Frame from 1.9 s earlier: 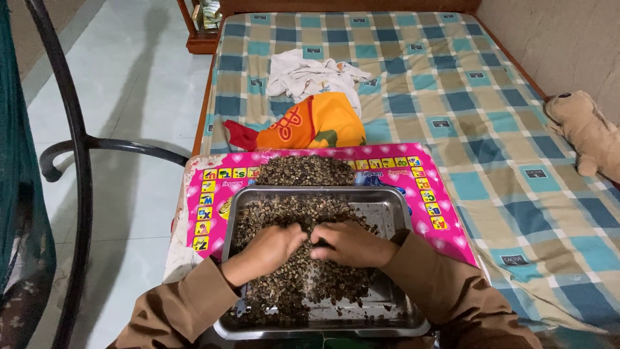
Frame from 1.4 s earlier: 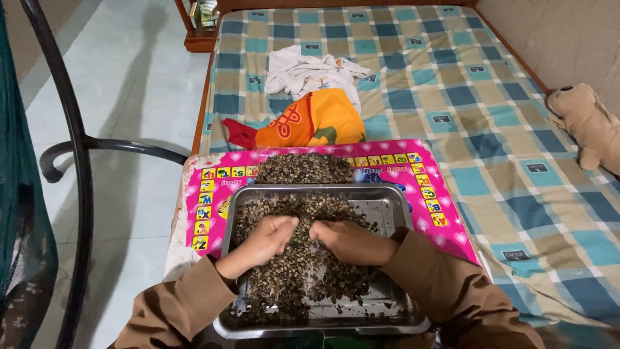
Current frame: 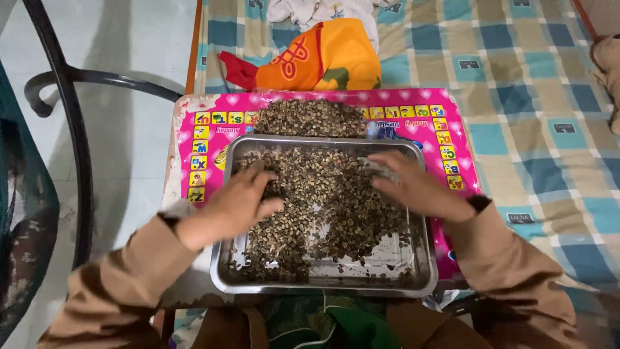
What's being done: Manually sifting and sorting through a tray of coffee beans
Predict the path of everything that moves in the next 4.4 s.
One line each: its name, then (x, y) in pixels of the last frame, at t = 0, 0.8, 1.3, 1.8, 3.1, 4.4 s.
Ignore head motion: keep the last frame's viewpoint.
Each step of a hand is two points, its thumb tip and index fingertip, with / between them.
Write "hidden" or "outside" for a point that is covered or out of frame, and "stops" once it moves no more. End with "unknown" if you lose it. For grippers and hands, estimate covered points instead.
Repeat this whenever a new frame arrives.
loose coffee beans: (315, 206) (299, 219) (301, 217) (307, 219) (309, 226) (314, 220)
left hand: (285, 199)/(274, 174) (259, 277)/(261, 223) (288, 237)/(310, 212) (298, 189)/(291, 165) (310, 197)/(305, 185) (310, 222)/(315, 208)
right hand: (375, 181)/(369, 157) (379, 272)/(370, 204) (317, 240)/(311, 224) (310, 181)/(304, 167) (319, 191)/(317, 185) (330, 176)/(317, 174)

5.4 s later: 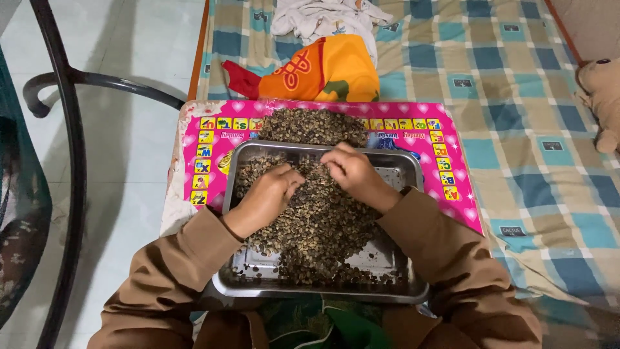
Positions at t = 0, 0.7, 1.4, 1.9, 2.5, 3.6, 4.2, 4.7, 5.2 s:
loose coffee beans: (312, 218) (310, 218) (307, 224) (308, 228) stops
left hand: (295, 182)/(300, 181) (292, 174)/(298, 169) (300, 177)/(299, 175) (300, 197)/(296, 194) (292, 185)/(301, 187) (299, 193)/(294, 213) (304, 201)/(301, 211) (308, 223)/(306, 217) (306, 209)/(296, 209)
right hand: (329, 164)/(322, 163) (329, 157)/(322, 152) (309, 186)/(310, 189) (326, 214)/(315, 196) (328, 182)/(318, 184) (332, 193)/(329, 195) (322, 198)/(318, 197) (327, 186)/(318, 192) (324, 199)/(316, 191)

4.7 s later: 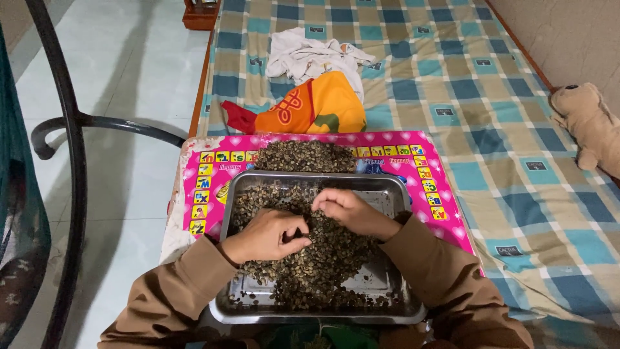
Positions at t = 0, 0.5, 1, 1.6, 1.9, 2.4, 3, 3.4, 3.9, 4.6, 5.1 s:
left hand: (305, 240)/(302, 234) (303, 227)/(293, 228) (287, 201)/(289, 211) (299, 217)/(294, 222) (303, 236)/(297, 235) (296, 209)/(292, 217) (303, 216)/(301, 219) (301, 222)/(296, 221) (296, 212)/(300, 220) (298, 238)/(291, 233) (287, 198)/(279, 219)
right hand: (322, 203)/(314, 210) (320, 217)/(312, 210) (333, 213)/(325, 220) (317, 212)/(320, 216) (331, 196)/(322, 200) (317, 229)/(314, 227) (319, 209)/(313, 213) (312, 223)/(309, 220) (324, 204)/(318, 213) (315, 213)/(311, 212) (323, 214)/(305, 214)

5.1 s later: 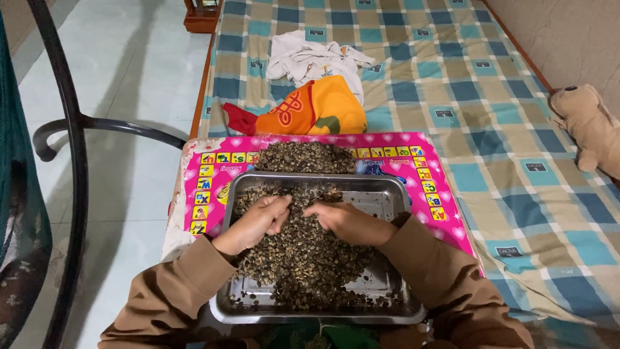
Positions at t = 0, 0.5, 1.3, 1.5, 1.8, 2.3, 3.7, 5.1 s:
left hand: (288, 198)/(280, 219) (301, 242)/(295, 227) (289, 194)/(278, 218) (304, 235)/(296, 234) (301, 229)/(293, 229) (279, 189)/(280, 201) (283, 187)/(281, 200) (286, 191)/(289, 188)
right hand: (324, 214)/(306, 214) (315, 214)/(318, 217) (321, 235)/(311, 226) (314, 215)/(327, 224) (316, 212)/(314, 222) (322, 258)/(306, 240) (322, 209)/(313, 213) (339, 192)/(339, 196)

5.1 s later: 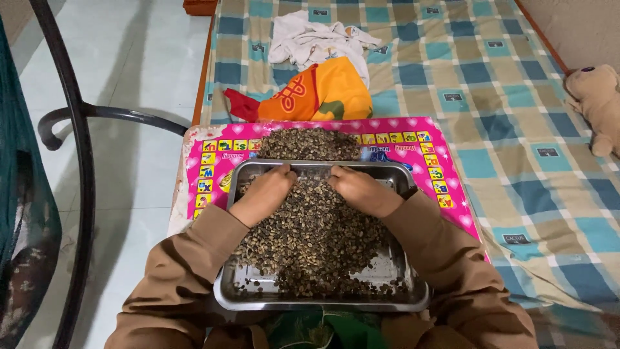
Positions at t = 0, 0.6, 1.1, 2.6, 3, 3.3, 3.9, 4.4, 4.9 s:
left hand: (286, 183)/(289, 180) (287, 176)/(294, 170) (306, 199)/(308, 191) (309, 215)/(309, 205) (312, 210)/(305, 209) (303, 186)/(304, 196) (310, 228)/(300, 217) (304, 191)/(306, 197) (313, 215)/(313, 207)
right hand: (340, 183)/(340, 187) (332, 183)/(325, 178) (321, 188)/(328, 194) (322, 206)/(330, 202) (324, 200)/(325, 202) (326, 219)/(329, 214) (333, 172)/(321, 177) (324, 203)/(322, 206) (339, 171)/(328, 171)

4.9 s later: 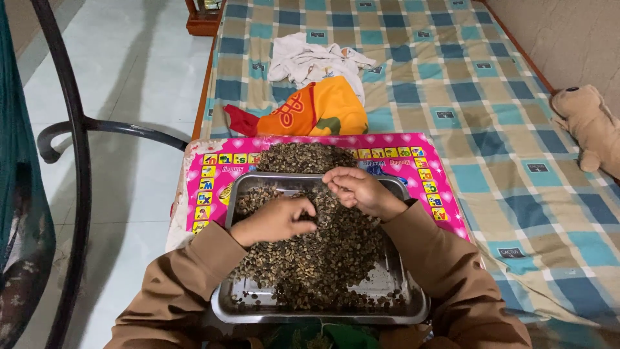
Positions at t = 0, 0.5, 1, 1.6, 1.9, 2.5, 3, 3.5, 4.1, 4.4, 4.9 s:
loose coffee beans: (310, 248) (310, 248) (310, 248) (311, 243) (309, 242) (308, 241) (308, 252) (305, 252) (307, 249) (303, 246) (304, 236)
left hand: (313, 222)/(312, 214) (311, 216)/(300, 219) (303, 198)/(300, 214) (298, 178)/(295, 192) (296, 136)/(300, 146) (267, 182)/(269, 181) (303, 242)/(309, 233) (260, 303)/(267, 242) (283, 266)/(307, 248) (261, 200)/(251, 184) (242, 210)/(248, 185)
right hand: (338, 179)/(327, 178) (323, 209)/(311, 201) (323, 208)/(314, 211) (338, 192)/(332, 200) (323, 150)/(318, 157) (339, 187)/(330, 187) (322, 227)/(313, 227) (372, 290)/(358, 236) (325, 274)/(314, 235) (355, 307)/(331, 282) (280, 304)/(262, 300)

